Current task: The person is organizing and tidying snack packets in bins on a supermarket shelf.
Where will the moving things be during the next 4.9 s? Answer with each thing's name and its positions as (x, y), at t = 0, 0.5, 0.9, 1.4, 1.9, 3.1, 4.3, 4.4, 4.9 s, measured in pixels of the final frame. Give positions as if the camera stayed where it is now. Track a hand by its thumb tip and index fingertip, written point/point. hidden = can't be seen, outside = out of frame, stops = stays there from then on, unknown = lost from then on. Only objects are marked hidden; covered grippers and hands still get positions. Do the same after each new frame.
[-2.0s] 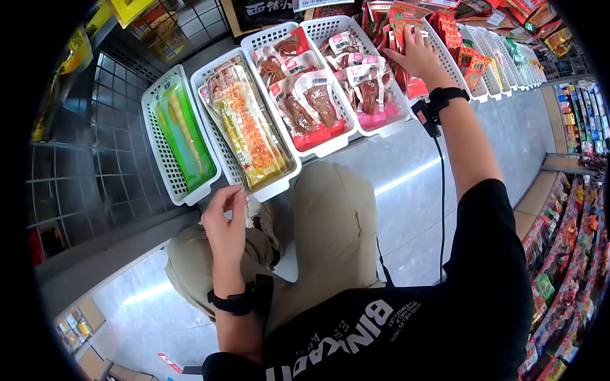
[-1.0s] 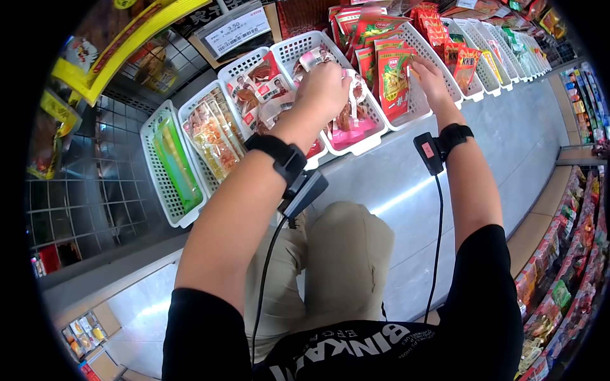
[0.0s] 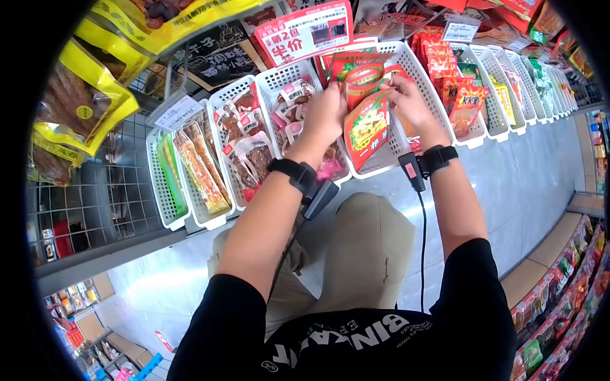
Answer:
red and green snack packet: (368, 129) (379, 148) (379, 148) (372, 124) (372, 121) (379, 130) stops
bunch of red and green snack packets: (365, 81) (361, 107) (361, 107) (335, 101) (335, 101) (346, 90) (350, 87) stops
left hand: (344, 91)/(338, 92) (331, 73)/(315, 71) (347, 155)/(347, 134) (357, 113)/(349, 110) (359, 100)/(317, 88) (347, 94)/(324, 87) (334, 77)/(316, 73) (334, 80)/(324, 78) (332, 81)/(329, 93)
right hand: (381, 87)/(380, 86) (373, 78)/(382, 80) (376, 75)/(378, 77) (401, 104)/(391, 98) (379, 95)/(376, 81) (401, 79)/(389, 74) (376, 60)/(376, 52) (377, 60)/(379, 57) (366, 60)/(377, 60)

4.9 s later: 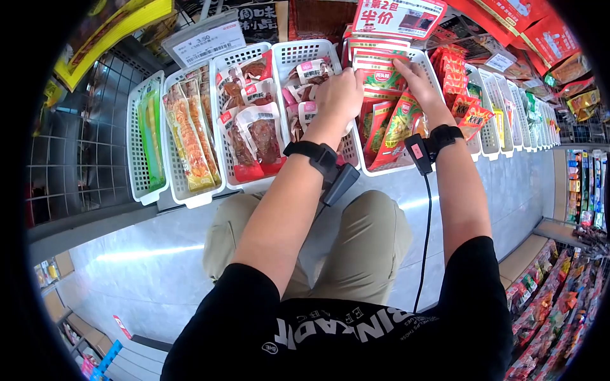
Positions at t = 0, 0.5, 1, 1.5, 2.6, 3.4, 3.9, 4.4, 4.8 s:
red and green snack packet: (396, 131) (396, 131) (396, 131) (404, 135) (393, 133) (389, 132) (384, 130) stops
small stack of red and green snack packets: (376, 124) (376, 124) (376, 124) (379, 121) (372, 115) (362, 106) (358, 98) stops
left hand: (361, 69)/(351, 81) (360, 69)/(345, 65) (364, 68)/(347, 57) (369, 122)/(360, 116) (364, 110)/(360, 109) (367, 129)/(359, 131) (367, 123)/(358, 126) (369, 144)/(356, 144) (368, 143)/(357, 139)
right hand: (395, 59)/(400, 62) (384, 57)/(392, 62) (406, 58)/(410, 60) (428, 115)/(424, 100) (406, 119)/(414, 118) (413, 122)/(412, 125) (409, 123)/(412, 122) (407, 137)/(410, 135) (410, 137)/(412, 135)

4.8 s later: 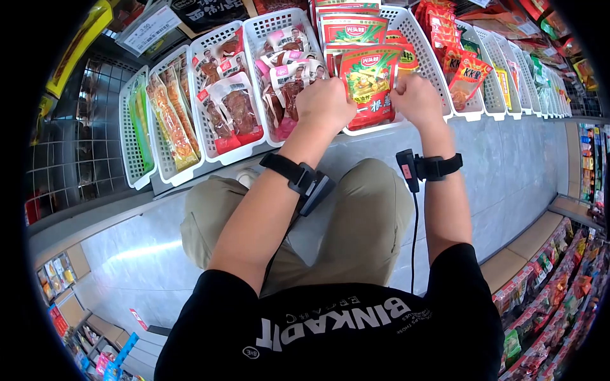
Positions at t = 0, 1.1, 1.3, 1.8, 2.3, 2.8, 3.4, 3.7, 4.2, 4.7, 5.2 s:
long green snack packet: (140, 128) (140, 128) (140, 128) (140, 128) (140, 128) (140, 117) (146, 107) (147, 106) (145, 109) (141, 113) (138, 117)
left hand: (345, 101)/(335, 99) (317, 99)/(303, 101) (311, 105)/(295, 109) (168, 188)/(158, 198) (135, 186)/(130, 178) (147, 119)/(121, 120) (152, 109)/(134, 111) (154, 111)/(137, 112) (152, 110)/(129, 109) (148, 119)/(124, 101) (149, 118)/(120, 109)
right hand: (396, 93)/(399, 92) (324, 90)/(326, 50) (323, 89)/(327, 48) (298, 123)/(291, 79) (221, 183)/(206, 156) (222, 187)/(202, 155) (218, 188)/(201, 154) (218, 190)/(202, 156) (216, 189)/(202, 154) stops

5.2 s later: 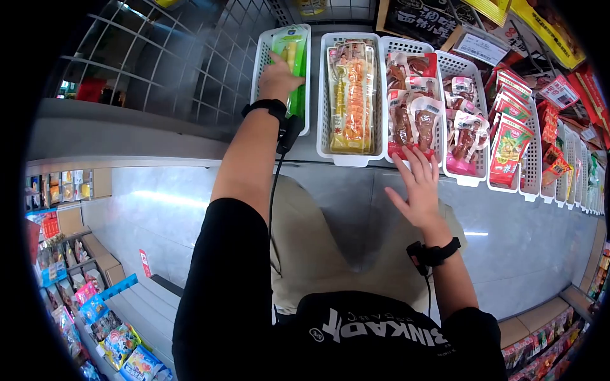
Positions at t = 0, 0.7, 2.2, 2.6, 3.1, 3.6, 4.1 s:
long green snack packet: (290, 71) (293, 76) (297, 94) stops
left hand: (304, 79)/(267, 51) (305, 72)/(275, 57) (329, 142)/(304, 125) (341, 159)/(307, 126) (328, 164)/(312, 134) (318, 156)/(312, 136) (319, 164)/(314, 145)
right hand: (390, 186)/(397, 152) (393, 187)/(400, 153) (399, 181)/(406, 151) (407, 185)/(419, 154) (494, 208)/(501, 194) (412, 174)/(412, 156) (411, 182)/(415, 160)

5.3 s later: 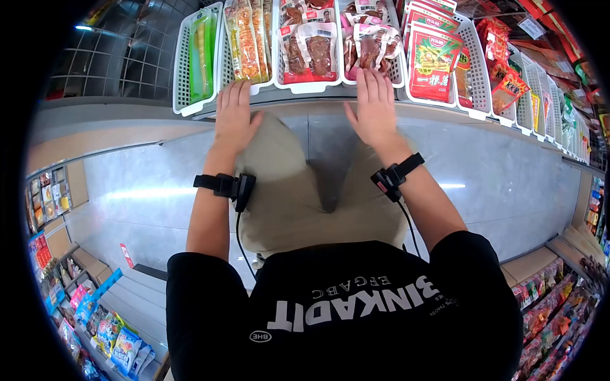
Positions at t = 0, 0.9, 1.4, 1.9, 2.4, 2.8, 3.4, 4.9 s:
left hand: (260, 107)/(249, 77) (264, 108)/(250, 76) (267, 109)/(251, 75) (264, 119)/(247, 75) (267, 121)/(253, 76) (279, 111)/(259, 68) (400, 171)/(391, 125) (460, 102)/(448, 93)
right hand: (347, 100)/(361, 67) (398, 94)/(421, 71) (401, 91)/(418, 69) (401, 91)/(421, 64) (436, 103)/(465, 79) (455, 119)/(475, 94) (460, 118)/(478, 91) (465, 108)/(464, 97)

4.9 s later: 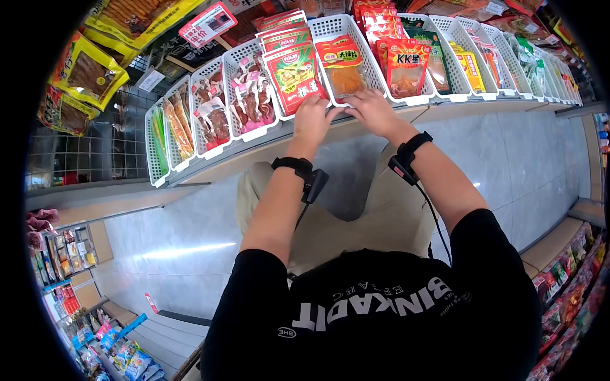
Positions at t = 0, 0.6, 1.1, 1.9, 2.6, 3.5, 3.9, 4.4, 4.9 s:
left hand: (341, 107)/(327, 103) (339, 105)/(327, 102) (338, 106)/(326, 102) (336, 114)/(325, 105) (280, 132)/(266, 119) (247, 143)/(229, 133) (240, 146)/(221, 138) (238, 146)/(221, 145) (196, 162)/(183, 155)
right hand: (348, 109)/(346, 99) (345, 106)/(346, 98) (346, 105)/(349, 98) (345, 113)/(348, 104) (401, 110)/(402, 91) (395, 101)/(396, 79) (280, 146)/(266, 126) (254, 159)/(239, 135) unknown

